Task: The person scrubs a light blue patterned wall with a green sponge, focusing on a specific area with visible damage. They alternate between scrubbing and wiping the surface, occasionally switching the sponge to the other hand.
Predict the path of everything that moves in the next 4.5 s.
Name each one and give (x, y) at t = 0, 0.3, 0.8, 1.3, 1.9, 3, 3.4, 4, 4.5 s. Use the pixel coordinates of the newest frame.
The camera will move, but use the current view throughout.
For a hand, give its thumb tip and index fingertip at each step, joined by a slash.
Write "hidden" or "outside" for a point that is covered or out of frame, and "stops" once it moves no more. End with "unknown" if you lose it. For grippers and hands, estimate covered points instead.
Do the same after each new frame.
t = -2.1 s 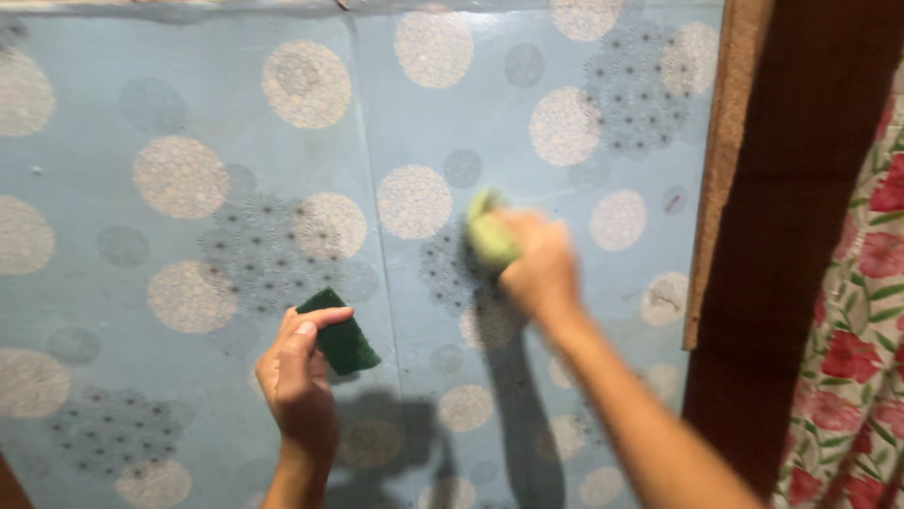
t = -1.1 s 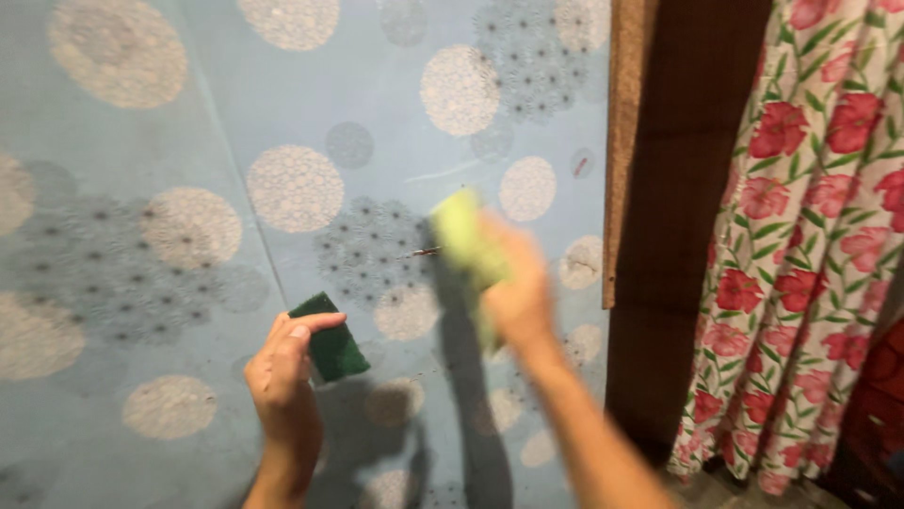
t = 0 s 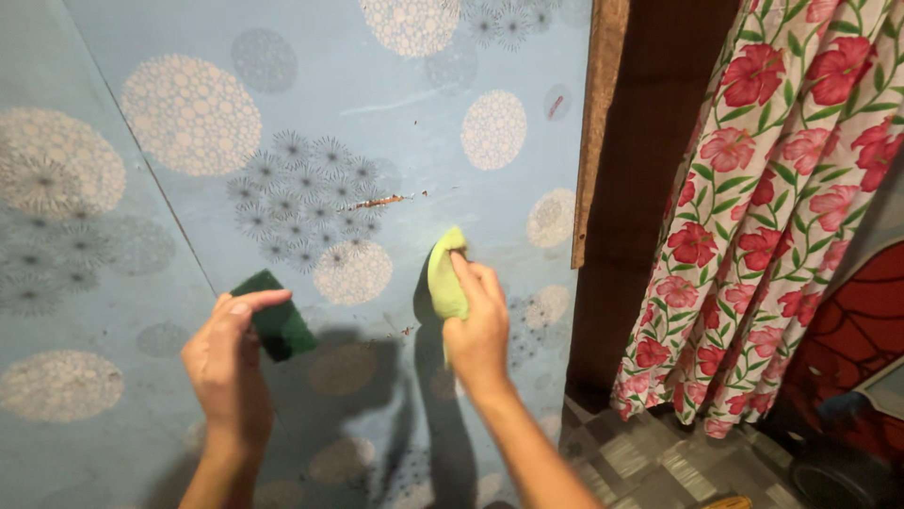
light green sponge: (448, 277) (547, 219) (377, 278) (331, 295) (254, 183) (404, 444) (435, 438) (398, 402) (398, 400)
dark green scouring pad: (274, 317) (259, 333) (172, 367) (96, 394) (60, 418) hidden hidden (465, 236) (481, 222)
left hand: (236, 307)/(279, 300) (219, 325)/(266, 317) (121, 364)/(176, 345) (31, 396)/(101, 371) outside/(68, 393) (365, 430)/(384, 427) (406, 416)/(416, 402) (386, 411)/(377, 381) (386, 407)/(372, 378)
right hand: (472, 304)/(465, 254) (555, 243)/(562, 185) (403, 300)/(403, 245) (350, 303)/(343, 273) (329, 237)/(252, 162) (476, 373)/(404, 396) (450, 405)/(438, 406) (452, 273)/(467, 233) (457, 256)/(484, 212)

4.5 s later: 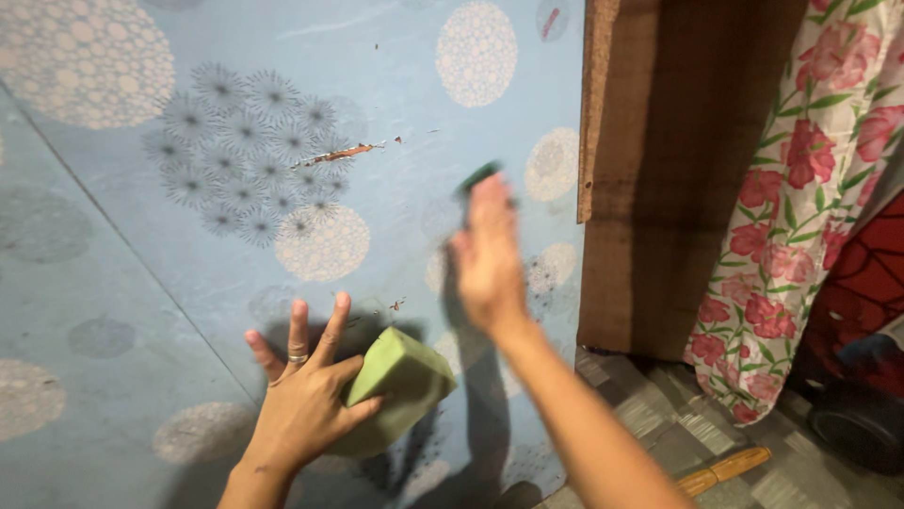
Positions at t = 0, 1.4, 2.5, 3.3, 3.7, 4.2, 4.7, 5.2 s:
dark green scouring pad: (480, 184) (550, 187) (488, 246) (435, 267) (414, 284) (473, 234) (440, 254) (446, 270)
left hand: (381, 399)/(364, 368) (380, 404)/(361, 374) (382, 406)/(360, 375) (379, 410)/(361, 378) (382, 413)/(363, 386) (380, 413)/(361, 391) (383, 411)/(364, 383) (382, 408)/(365, 372)
right hand: (453, 226)/(483, 171) (516, 222)/(556, 192) (464, 280)/(489, 232) (426, 305)/(430, 257) (410, 317)/(404, 272) (454, 282)/(461, 239) (428, 293)/(444, 239) (445, 300)/(456, 250)

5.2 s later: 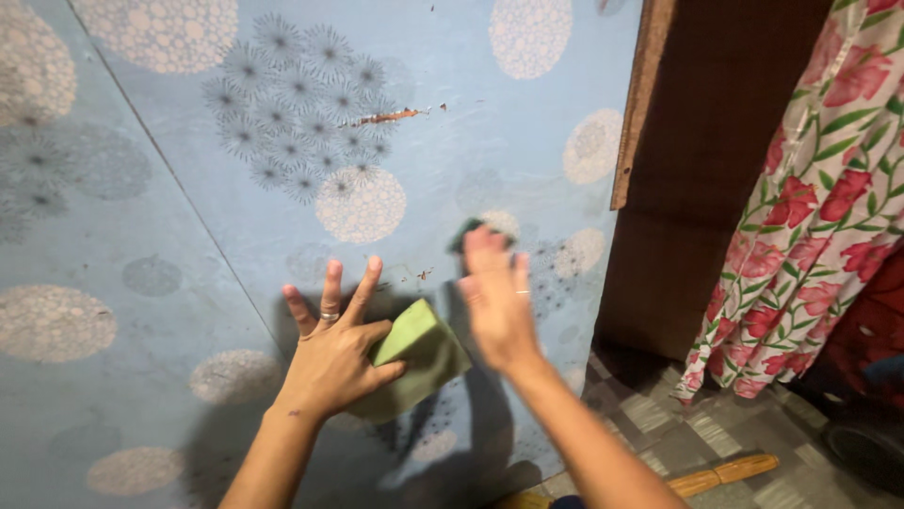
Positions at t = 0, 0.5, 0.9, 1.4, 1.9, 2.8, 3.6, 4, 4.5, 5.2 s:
dark green scouring pad: (479, 239) (541, 187) (600, 227) (598, 192) (589, 229) (566, 232) (587, 223) (581, 221) (511, 242) (591, 188)
right hand: (475, 268)/(489, 221) (503, 220)/(548, 175) (564, 237)/(606, 215) (566, 206)/(604, 184) (566, 214)/(612, 204) (524, 236)/(572, 218) (556, 232)/(592, 216) (544, 240)/(579, 215) (487, 258)/(518, 213) (551, 197)/(599, 176)

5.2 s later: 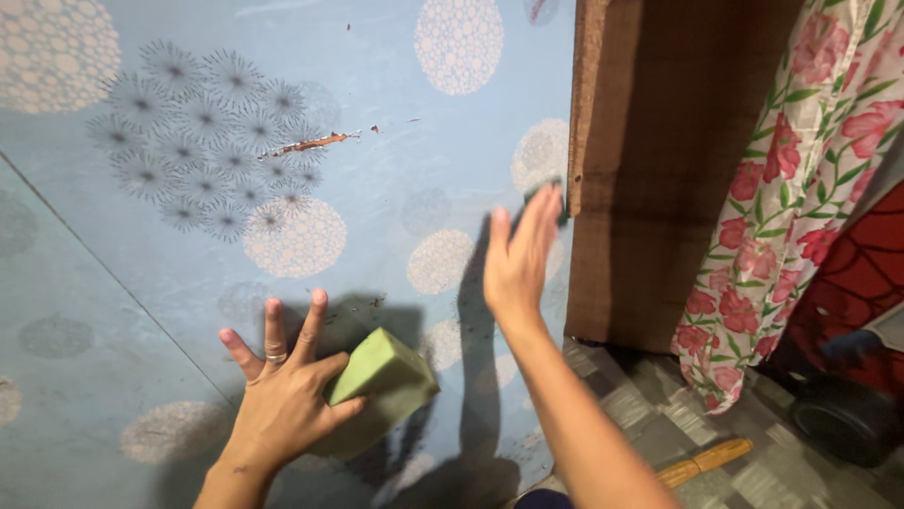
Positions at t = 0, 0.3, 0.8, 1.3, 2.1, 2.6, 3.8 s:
light green sponge: (379, 389) (379, 392) (377, 399) (353, 425) (345, 431) (342, 448) (324, 441)
dark green scouring pad: (545, 202) (553, 227) (486, 216) (420, 219) (348, 277) (170, 341) (58, 142)
left hand: (364, 403)/(347, 362) (363, 406)/(348, 363) (366, 408)/(348, 370) (348, 429)/(329, 407) (334, 437)/(318, 404) (326, 442)/(294, 395) (312, 454)/(292, 429)
right hand: (505, 214)/(552, 189) (521, 235)/(563, 211) (433, 257)/(474, 208) (385, 286)/(399, 232) (347, 334)/(320, 293) (199, 393)/(145, 359) (136, 182)/(70, 138)

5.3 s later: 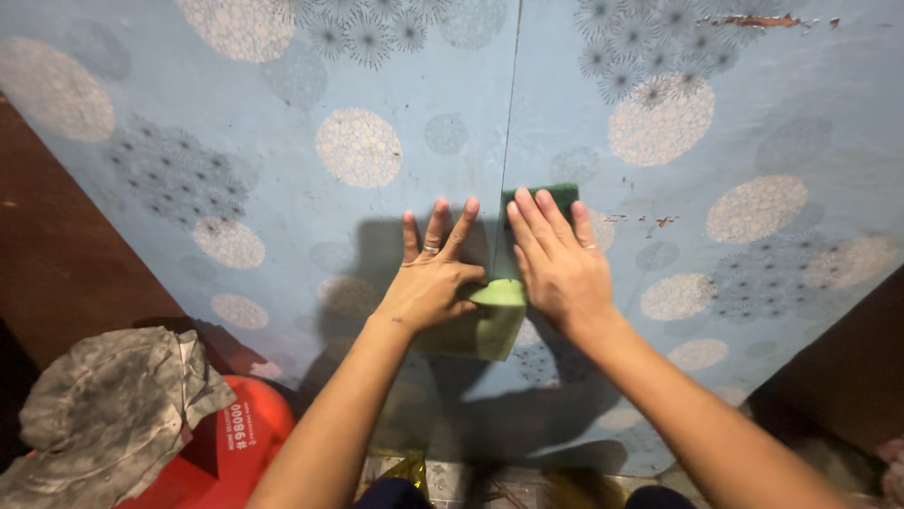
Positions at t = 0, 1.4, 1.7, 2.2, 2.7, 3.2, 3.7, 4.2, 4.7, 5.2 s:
light green sponge: (483, 320) (486, 320) (484, 322) (478, 324) (481, 326) (486, 327) (485, 325) (480, 326) (460, 297) (407, 300)
dark green scouring pad: (542, 206) (543, 202) (541, 203) (697, 203) (694, 213) (697, 200) (590, 219) (641, 194) (588, 199) (507, 207)
left hand: (475, 307)/(476, 288) (473, 319)/(470, 297) (472, 319)/(476, 297) (470, 318)/(475, 292) (482, 320)/(477, 288) (483, 321)/(480, 291) (482, 322)/(481, 290) (477, 324)/(477, 292) (461, 289)/(454, 260) (383, 302)/(381, 246)
right hand: (526, 251)/(521, 213) (526, 242)/(516, 200) (517, 245)/(513, 202) (657, 223)/(711, 181) (662, 240)/(701, 205) (654, 212)/(695, 180) (577, 223)/(609, 189) (593, 226)/(628, 190) (550, 228)/(585, 185) (509, 203)/(522, 188)

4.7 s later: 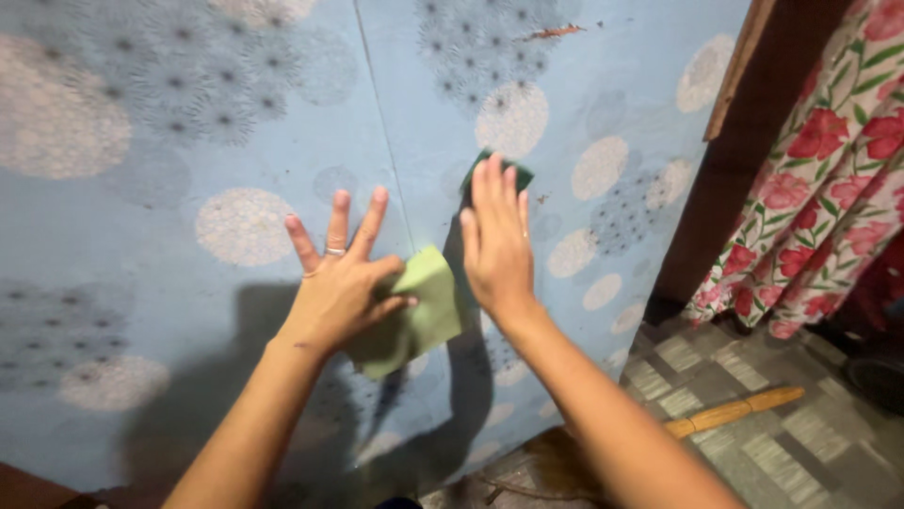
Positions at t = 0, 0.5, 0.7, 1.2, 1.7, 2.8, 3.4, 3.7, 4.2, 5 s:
light green sponge: (412, 311) (368, 335) (305, 424) outside hidden hidden hidden hidden hidden hidden
dark green scouring pad: (496, 177) (429, 209) (321, 281) outside hidden hidden hidden hidden hidden hidden
left hand: (410, 303)/(391, 278) (344, 349)/(316, 293) (254, 414)/(234, 353) outside unknown
right hand: (472, 214)/(489, 166) (429, 204)/(436, 186) (338, 258)/(328, 238) outside unknown

